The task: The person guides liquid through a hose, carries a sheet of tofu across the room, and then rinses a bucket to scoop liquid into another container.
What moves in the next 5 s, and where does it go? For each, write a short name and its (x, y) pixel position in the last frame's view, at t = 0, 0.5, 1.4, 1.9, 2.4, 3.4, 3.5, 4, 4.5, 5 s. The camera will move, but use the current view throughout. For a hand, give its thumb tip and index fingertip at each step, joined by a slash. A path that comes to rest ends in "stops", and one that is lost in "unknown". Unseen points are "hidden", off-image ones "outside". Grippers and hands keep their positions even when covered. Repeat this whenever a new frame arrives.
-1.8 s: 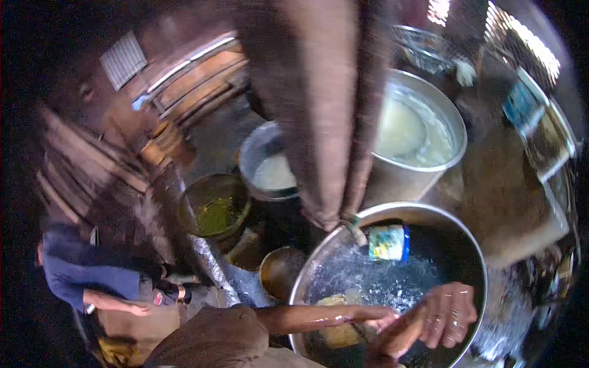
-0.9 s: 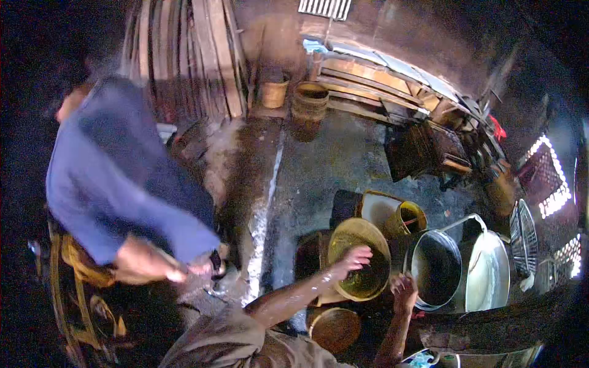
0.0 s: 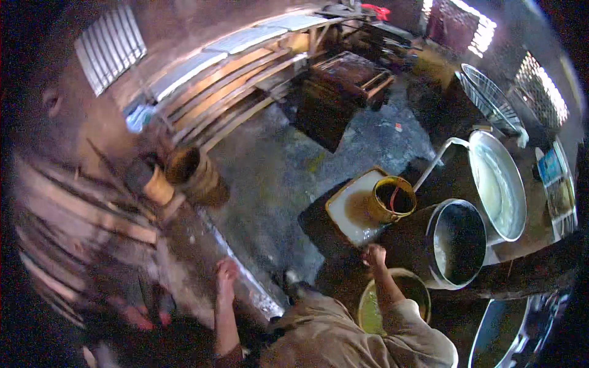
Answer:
yellow plastic bucket with red handle: (389, 201) (389, 201) (389, 201) (389, 201) (393, 200) (369, 211) (369, 209) (371, 207) (365, 209) (382, 192)
left hand: (227, 264)/(228, 260) (230, 186)/(231, 187) (371, 166)/(372, 168) (384, 160)/(383, 164) (403, 176)/(410, 178) (380, 187)/(378, 188) (381, 187)/(380, 188) (388, 185)/(387, 190) (385, 191)/(382, 192) (403, 174)/(401, 176)
right hand: (370, 245)/(368, 247) (372, 244)/(372, 243) (391, 195)/(390, 195) (377, 195)/(374, 199) (386, 191)/(385, 196) (392, 184)/(388, 192) (392, 183)/(388, 193) (387, 188)/(386, 195) (358, 200)/(357, 203) (365, 172)/(364, 178)

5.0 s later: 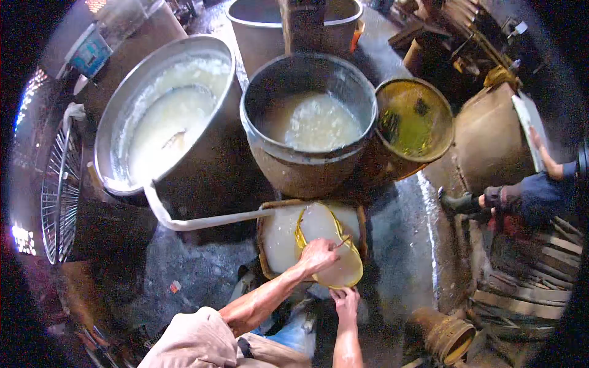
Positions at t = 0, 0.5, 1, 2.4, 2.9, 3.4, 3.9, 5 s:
yellow plastic bucket with red handle: (329, 248) (337, 213) (305, 130) (341, 234) (324, 236) (316, 232) (318, 241) (306, 147)
left hand: (337, 255)/(332, 253) (372, 125)/(368, 140) (292, 43)/(301, 56) (306, 242)/(308, 242) (294, 246)/(295, 247) (288, 239)/(289, 242) (319, 250)/(316, 250) (299, 44)/(308, 59)
right hand: (343, 286)/(346, 280) (395, 243)/(399, 233) (313, 37)/(311, 43) (313, 237)/(328, 235) (294, 239)/(304, 233) (301, 235)/(310, 232) (337, 265)/(336, 263) (330, 45)/(329, 61)

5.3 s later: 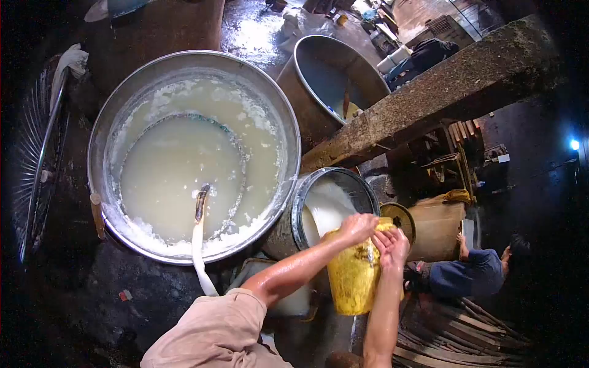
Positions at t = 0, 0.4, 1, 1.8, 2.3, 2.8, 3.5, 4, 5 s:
yellow plastic bucket with red handle: (361, 269) (365, 267) (338, 306) (298, 297) (283, 288) (284, 293) (331, 325) (366, 301) (371, 298)
left hand: (378, 218)/(369, 225) (369, 220)/(363, 224) (344, 337)/(346, 327) (270, 298)/(272, 299) (255, 294)/(255, 293) (276, 305)/(275, 302) (368, 326)/(357, 324) (405, 263)/(392, 264) (393, 292)/(385, 285)
right hand: (396, 227)/(391, 233) (388, 233)/(383, 228) (342, 331)/(342, 325) (277, 299)/(285, 297) (264, 292)/(272, 291) (290, 306)/(293, 306) (343, 352)/(341, 349) (412, 287)/(405, 279) (398, 308)/(401, 298)

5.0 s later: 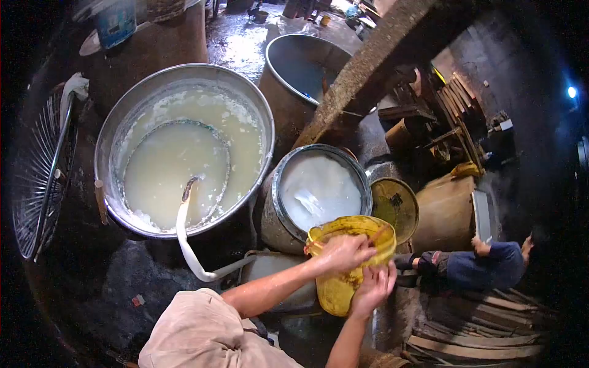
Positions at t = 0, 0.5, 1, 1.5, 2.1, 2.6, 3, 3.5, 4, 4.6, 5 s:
yellow plastic bucket with red handle: (350, 262) (319, 289) (301, 286) (294, 285) (280, 286) (295, 304) (334, 287) (334, 250) (337, 234) (351, 287) (313, 291)
left hand: (372, 251)/(364, 246) (319, 301)/(319, 298) (277, 289)/(278, 289) (265, 287)/(267, 290) (276, 294)/(274, 294) (316, 309)/(306, 310) (376, 285)/(363, 286) (358, 208)/(357, 205) (338, 179)/(335, 186) (350, 319)/(353, 301) (292, 292)/(292, 291)
right hand: (384, 273)/(389, 263) (327, 306)/(331, 304) (283, 291)/(291, 290) (274, 298)/(284, 291) (285, 306)/(291, 301) (304, 333)/(306, 329) (363, 324)/(357, 314) (379, 213)/(373, 216) (357, 186)/(351, 186) (363, 318)/(360, 309) (307, 295)/(312, 296)

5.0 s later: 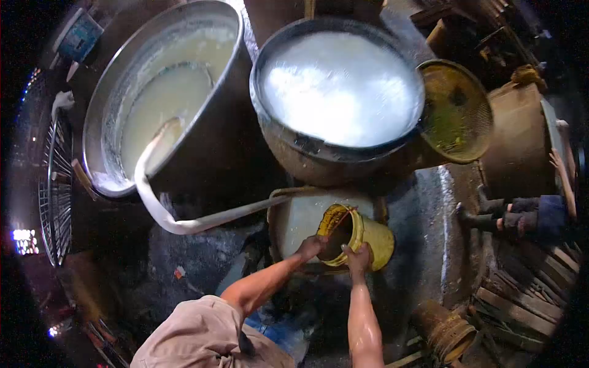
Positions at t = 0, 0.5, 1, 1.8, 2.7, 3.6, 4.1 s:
yellow plastic bucket with red handle: (357, 239) (348, 228) (332, 228) (315, 267) (335, 188) (343, 141) (382, 268)
left hand: (325, 242)/(327, 241) (318, 243)/(323, 240) (303, 244)/(306, 242) (333, 284)/(330, 277) outside/(398, 23) (312, 6)/(335, 20) (397, 314)/(401, 287)
right hand: (347, 246)/(355, 247) (323, 235)/(334, 236) (319, 237)/(325, 234) (340, 298)/(342, 293) (545, 101)/(517, 115) (406, 2)/(391, 19) (412, 316)/(417, 297)

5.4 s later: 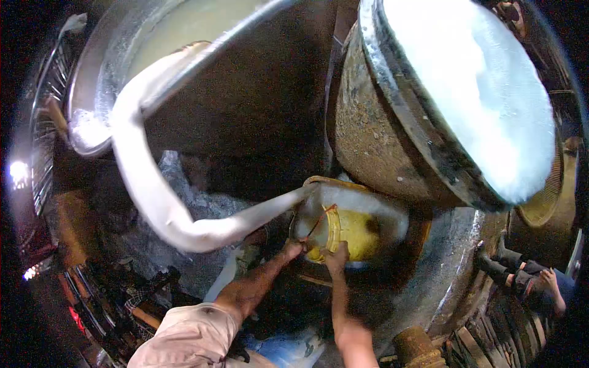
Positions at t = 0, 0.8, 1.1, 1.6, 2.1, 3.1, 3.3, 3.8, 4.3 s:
yellow plastic bucket with red handle: (348, 236) outside hidden hidden hidden hidden (404, 234) stops
white siphon hose: (170, 225) (170, 225) (170, 225) (170, 225) (170, 225) (170, 225) (170, 225) (170, 225) (150, 115)
right hand: (328, 248)/(337, 246) outside unknown

